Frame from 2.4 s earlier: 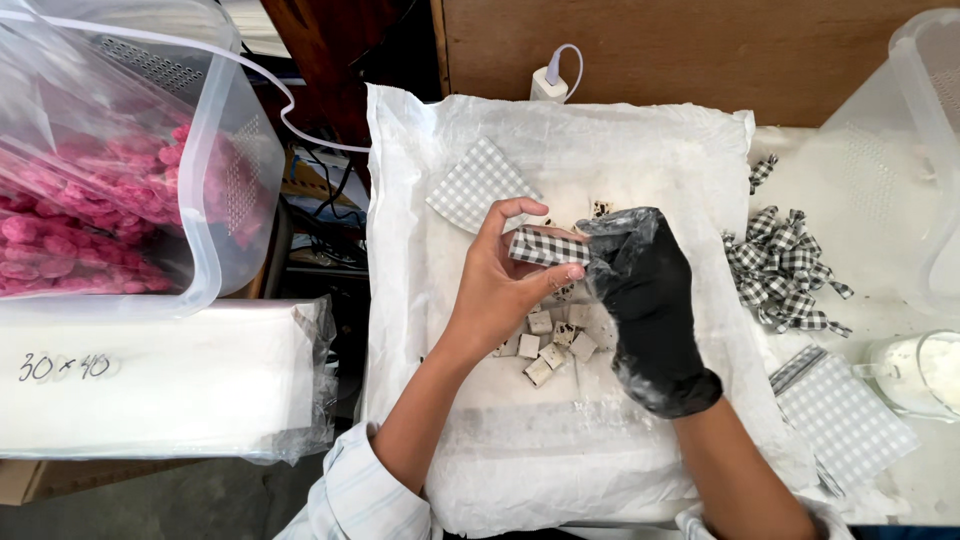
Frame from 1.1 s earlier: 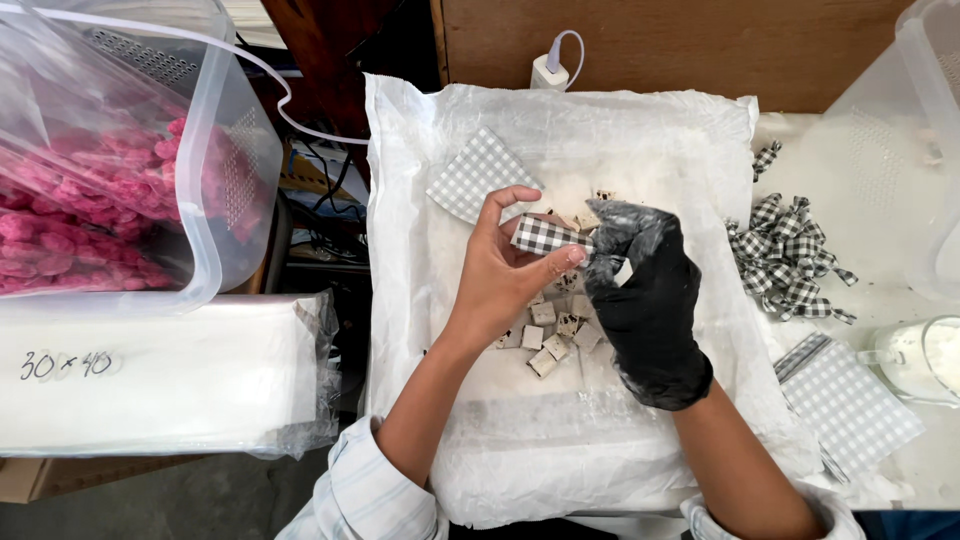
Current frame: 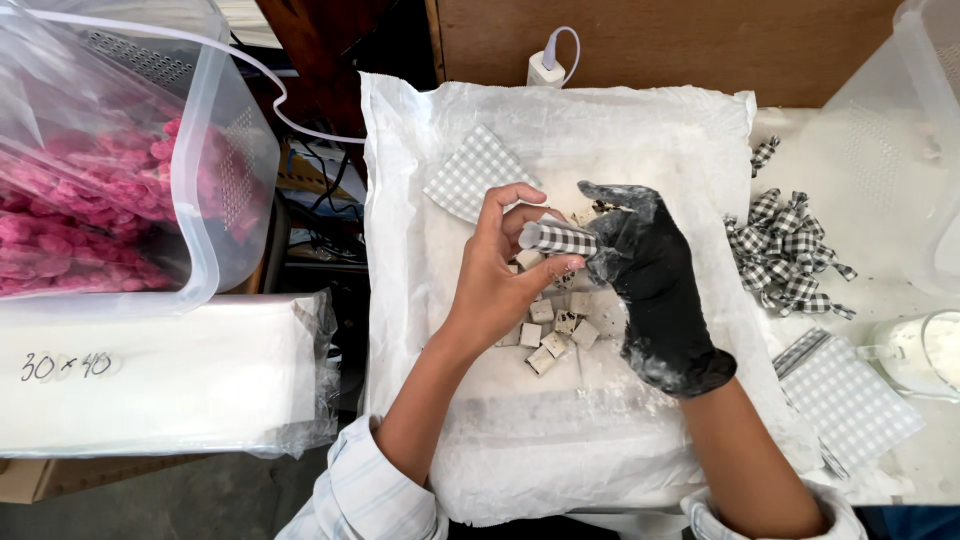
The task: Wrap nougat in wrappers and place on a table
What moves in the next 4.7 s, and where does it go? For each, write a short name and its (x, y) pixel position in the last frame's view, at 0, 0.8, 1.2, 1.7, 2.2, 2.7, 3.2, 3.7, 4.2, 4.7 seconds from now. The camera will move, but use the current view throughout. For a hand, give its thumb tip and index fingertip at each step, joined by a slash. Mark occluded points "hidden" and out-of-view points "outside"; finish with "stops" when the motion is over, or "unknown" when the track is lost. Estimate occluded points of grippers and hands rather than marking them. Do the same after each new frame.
nougat in black-and-white checkered wrapper: (570, 241) (567, 237) (573, 241) (574, 241) (572, 235) (575, 231) (549, 213) (572, 231) (579, 245) (583, 235)
left hand: (580, 263)/(537, 203) (582, 260)/(547, 200) (588, 267)/(550, 197) (584, 262)/(548, 201) (579, 256)/(549, 197) (587, 263)/(550, 193) (554, 231)/(516, 180) (582, 260)/(543, 192) (586, 265)/(552, 202) (584, 263)/(542, 190)
right hand: (587, 250)/(616, 210) (591, 248)/(608, 217) (589, 256)/(604, 217) (580, 247)/(600, 205) (603, 234)/(616, 208) (590, 245)/(633, 198) (574, 250)/(633, 174) (583, 246)/(612, 204) (584, 235)/(602, 203) (591, 251)/(614, 209)

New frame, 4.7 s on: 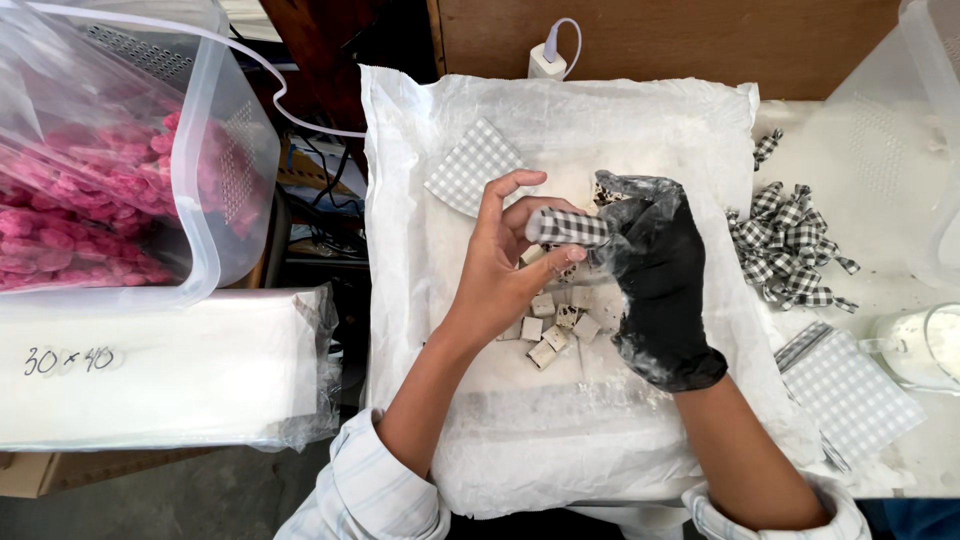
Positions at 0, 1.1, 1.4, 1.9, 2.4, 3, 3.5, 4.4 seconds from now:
nougat in black-and-white checkered wrapper: (581, 229) (574, 247) (579, 256) (579, 229) (580, 233) (569, 231) (555, 231) (559, 236)
left hand: (582, 257)/(540, 184) (579, 267)/(544, 193) (583, 275)/(554, 204) (581, 252)/(573, 211) (581, 256)/(561, 227) (572, 242)/(553, 222) (570, 247)/(558, 216) (573, 254)/(558, 234)
right hand: (589, 245)/(612, 203) (589, 277)/(552, 228) (598, 280)/(567, 250) (575, 244)/(602, 177) (581, 237)/(616, 182) (577, 240)/(584, 217) (587, 240)/(589, 210) (574, 240)/(580, 221)

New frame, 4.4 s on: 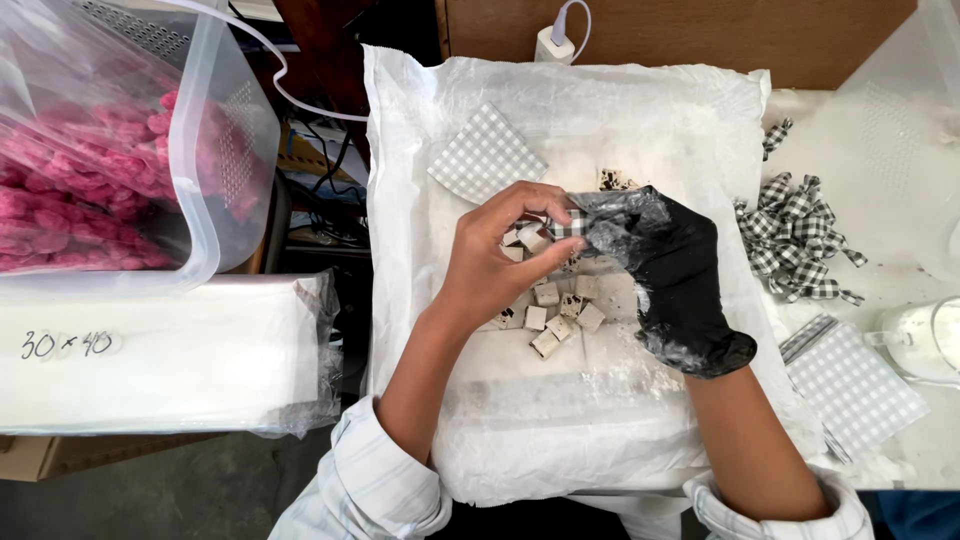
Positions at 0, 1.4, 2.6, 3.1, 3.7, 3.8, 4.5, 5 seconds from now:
left hand: (580, 244)/(565, 223) (583, 244)/(573, 217) (586, 254)/(583, 222) (585, 253)/(584, 224) (570, 241)/(567, 213) (570, 239)/(564, 213) (587, 254)/(584, 215) (577, 239)/(566, 207)
right hand: (580, 229)/(587, 210) (601, 232)/(609, 212) (588, 229)/(584, 224) (597, 245)/(597, 225) (584, 243)/(594, 222) (583, 242)/(595, 222) (583, 216)/(599, 202) (600, 222)/(628, 206)

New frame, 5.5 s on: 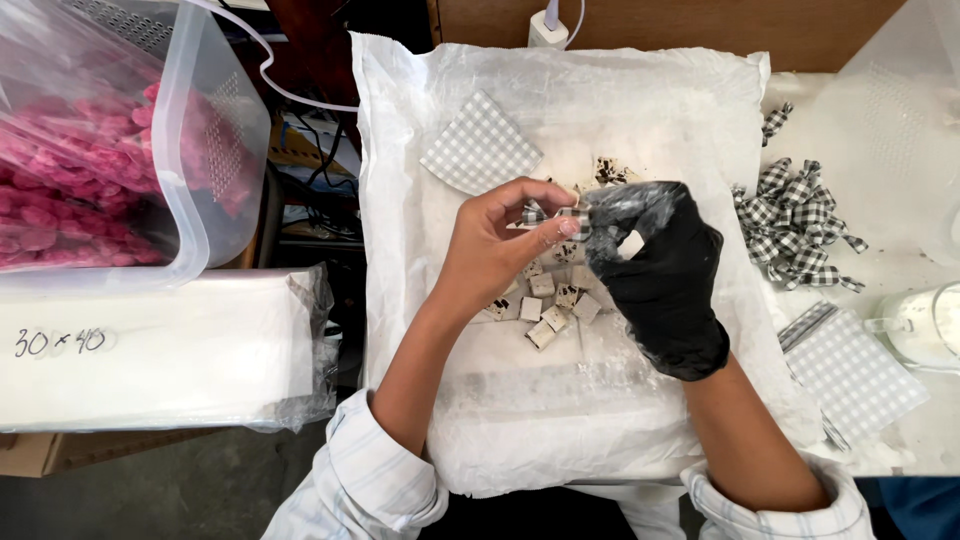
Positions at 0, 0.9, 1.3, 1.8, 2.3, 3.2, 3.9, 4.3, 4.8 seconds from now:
left hand: (578, 229)/(572, 199) (585, 238)/(575, 201) (586, 243)/(582, 204) (587, 235)/(578, 201) (587, 246)/(584, 198) (594, 235)/(579, 203) (589, 232)/(563, 223) (600, 242)/(585, 202) (590, 232)/(573, 204)
right hand: (594, 219)/(619, 201) (586, 215)/(614, 198) (599, 220)/(617, 185) (595, 220)/(633, 183) (594, 214)/(626, 168) (598, 216)/(622, 185) (600, 214)/(609, 202) (618, 207)/(632, 161) (607, 208)/(619, 176)

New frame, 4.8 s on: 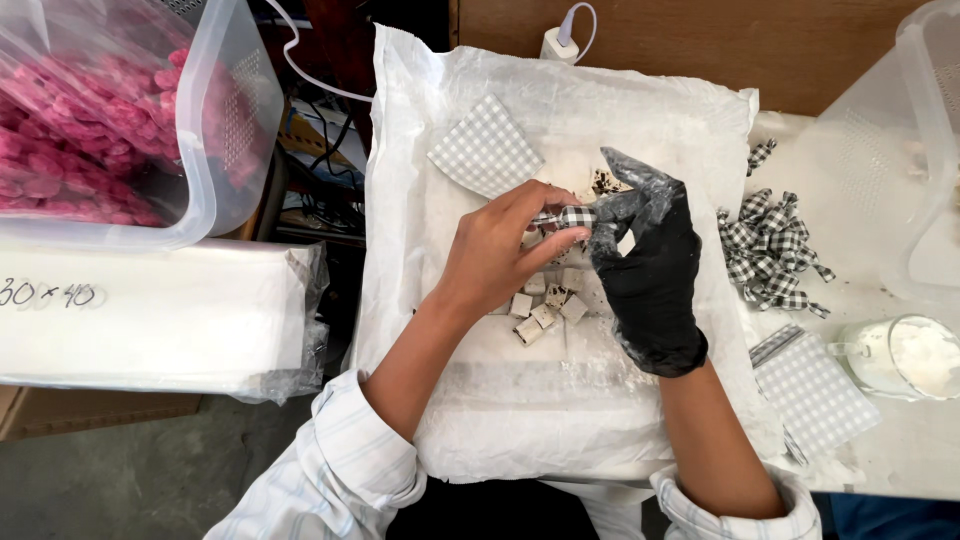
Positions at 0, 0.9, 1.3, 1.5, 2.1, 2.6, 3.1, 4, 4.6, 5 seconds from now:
left hand: (584, 231)/(571, 204) (583, 235)/(582, 202) (587, 240)/(577, 207) (593, 246)/(593, 206) (587, 244)/(580, 228) (590, 236)/(585, 204) (598, 246)/(596, 199) (601, 258)/(597, 203) (566, 233)/(561, 199) (557, 242)/(578, 207)
right hand: (602, 213)/(616, 182) (617, 216)/(649, 163) (612, 223)/(636, 190) (617, 222)/(628, 187) (603, 215)/(622, 192) (601, 210)/(613, 188) (627, 213)/(633, 174) (595, 218)/(622, 162) (573, 230)/(591, 188) (599, 214)/(609, 207)

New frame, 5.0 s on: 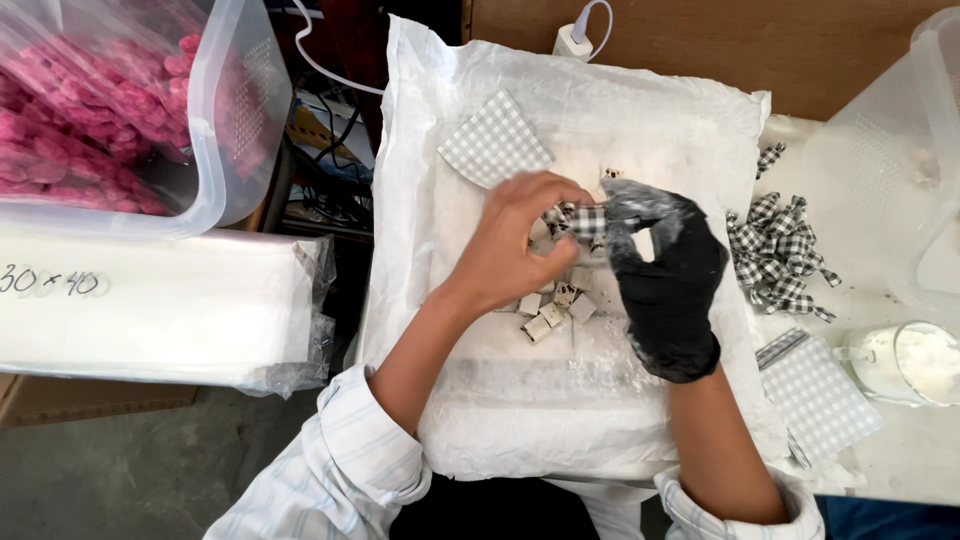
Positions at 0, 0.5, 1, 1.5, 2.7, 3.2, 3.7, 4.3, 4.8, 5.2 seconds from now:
left hand: (569, 240)/(591, 205) (597, 242)/(601, 207) (601, 227)/(600, 190) (588, 220)/(599, 210) (609, 249)/(606, 191) (600, 246)/(612, 211) (600, 246)/(608, 206) (594, 239)/(600, 184) (584, 237)/(585, 181) (582, 233)/(592, 210)
right hand: (610, 212)/(622, 206) (621, 215)/(637, 205) (637, 211)/(657, 201) (611, 229)/(633, 213) (646, 214)/(651, 196) (605, 238)/(626, 186) (606, 251)/(620, 203) (651, 207)/(634, 175) (610, 199)/(628, 180) (588, 222)/(603, 205)

